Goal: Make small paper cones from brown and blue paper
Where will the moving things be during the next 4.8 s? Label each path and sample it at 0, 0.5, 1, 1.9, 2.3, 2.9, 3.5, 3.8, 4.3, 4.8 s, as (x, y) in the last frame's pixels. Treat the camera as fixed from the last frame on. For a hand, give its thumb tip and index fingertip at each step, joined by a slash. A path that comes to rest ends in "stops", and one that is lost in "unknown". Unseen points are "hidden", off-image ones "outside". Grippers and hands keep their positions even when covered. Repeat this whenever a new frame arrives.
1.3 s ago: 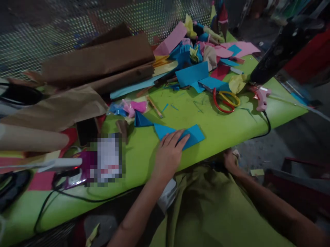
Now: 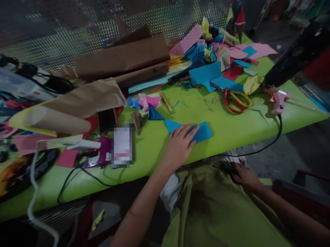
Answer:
blue utility knife: (229, 168) (232, 164) (232, 157) (232, 135) (232, 136) (228, 140) (220, 145) (219, 147) (200, 160) (208, 159)
left hand: (194, 141)/(200, 127) (192, 141)/(197, 126) (189, 145)/(199, 140) (189, 143)/(202, 132) (200, 148)/(209, 137) (204, 155)/(209, 136) (195, 142)/(203, 134) (191, 142)/(200, 133) (193, 142)/(201, 132) (189, 140)/(192, 127)
right hand: (233, 173)/(230, 165) (238, 167)/(232, 161) unknown

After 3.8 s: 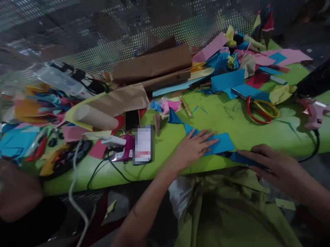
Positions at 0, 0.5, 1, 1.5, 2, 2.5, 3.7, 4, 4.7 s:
blue paper sheet: (210, 142) (210, 141) (208, 143) (209, 146) (207, 146) (209, 146) (204, 144) (206, 144) (207, 146)
blue utility knife: (241, 158) (219, 170) (227, 170) (244, 167) (244, 169) (213, 168) (222, 104) (257, 91) (257, 91)
blue paper strip: hidden hidden hidden hidden hidden hidden (211, 123) (215, 124) (223, 99)
left hand: (209, 149)/(219, 141) (212, 150)/(220, 140) (207, 147)/(211, 134) (202, 141)/(203, 141) (203, 140)/(202, 140) (203, 139)/(203, 139) (198, 128)/(196, 129) (201, 128)/(200, 127) (200, 136)/(201, 133)
right hand: (252, 165)/(238, 152) (231, 174)/(218, 163) (239, 177)/(226, 163) (253, 175)/(241, 158) (254, 178)/(243, 160) (223, 175)/(215, 159) (227, 107)/(222, 103) (219, 116)/(222, 117) (237, 86)/(232, 79)

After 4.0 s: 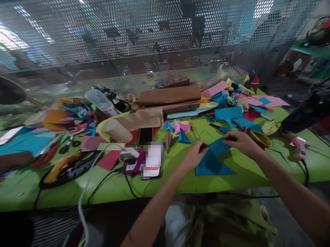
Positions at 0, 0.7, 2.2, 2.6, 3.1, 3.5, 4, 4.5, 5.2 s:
blue paper sheet: (211, 164) (212, 166) (220, 123) (222, 124) (215, 136) (215, 153) (219, 167) (221, 167) (220, 159)
blue paper strip: (219, 147) (224, 127) stops
left hand: (208, 149)/(207, 148) (206, 156)/(207, 153) (211, 126)/(208, 128) (217, 137)/(211, 124) (202, 146)/(206, 146) (202, 158)/(193, 141) (220, 204)/(211, 173) (213, 191)/(218, 175) (206, 163)/(203, 153)
right hand: (223, 140)/(225, 141) (236, 119)/(232, 113) (226, 121)/(231, 123) (226, 121)/(236, 126) (229, 135)/(225, 126) (240, 159)/(224, 153) (245, 168)/(230, 167) (248, 173)/(235, 171) (234, 158)/(230, 147)

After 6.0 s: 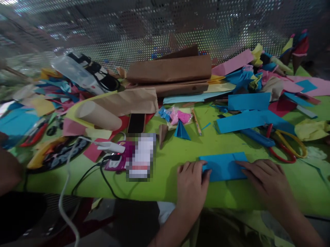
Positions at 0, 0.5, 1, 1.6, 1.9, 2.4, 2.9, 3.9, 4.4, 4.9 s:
blue paper sheet: (223, 167) (223, 166) (223, 166) (223, 166) (224, 166) (222, 165) (225, 164) (224, 167) (227, 171) (231, 173)
left hand: (207, 170)/(206, 165) (207, 169)/(206, 164) (206, 169)/(206, 164) (206, 168)/(206, 164) (207, 169)/(211, 164) (220, 196)/(226, 175) (219, 199)/(218, 180) (199, 200)/(203, 181) (209, 175)/(204, 153) (228, 210)/(248, 199)
right hand: (245, 172)/(238, 164) (245, 170)/(237, 163) (245, 169)/(236, 158) (245, 169)/(237, 158) (243, 168)/(238, 158) (243, 168)/(237, 157) (225, 204)/(217, 184) (251, 197)/(244, 181) (251, 197)/(245, 182) (251, 195)/(239, 186)

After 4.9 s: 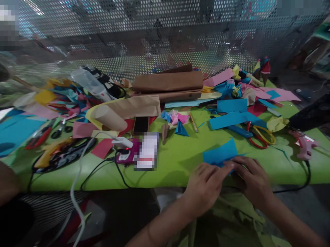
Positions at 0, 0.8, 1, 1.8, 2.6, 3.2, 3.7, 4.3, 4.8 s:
left hand: (219, 177)/(230, 163) (205, 169)/(211, 167) (206, 158)/(204, 163) (204, 155)/(205, 151) (204, 154)/(205, 150) (205, 154)/(209, 149) (216, 171)/(223, 158) (221, 181)/(220, 162) (206, 181)/(208, 161)
right hand: (235, 170)/(226, 162) (242, 169)/(236, 167) (238, 160)/(244, 167) (236, 158)/(229, 154) (236, 160)/(230, 153) (235, 158)/(229, 152) (234, 157)/(229, 153) (227, 182)/(222, 165) (234, 183)/(228, 167)

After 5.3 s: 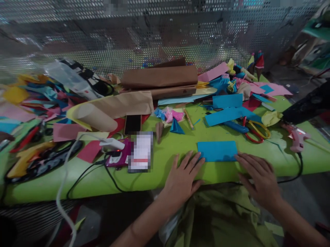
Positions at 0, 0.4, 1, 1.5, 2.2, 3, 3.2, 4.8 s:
blue paper sheet: (218, 151) (217, 152) (216, 143) (205, 108) (207, 119) (212, 112) stops
left hand: (203, 180)/(205, 159) (204, 176)/(205, 158) (204, 146)/(200, 131) (188, 102)/(191, 103) (196, 114)/(196, 109) (197, 113)/(195, 109) (196, 111)/(195, 109) (199, 115)/(199, 114)
right hand: (238, 172)/(234, 158) (236, 162)/(231, 154) (222, 149)/(218, 135) (215, 108)/(214, 107) (212, 116)/(213, 110) (222, 104)/(221, 104) (223, 104)/(222, 104) unknown

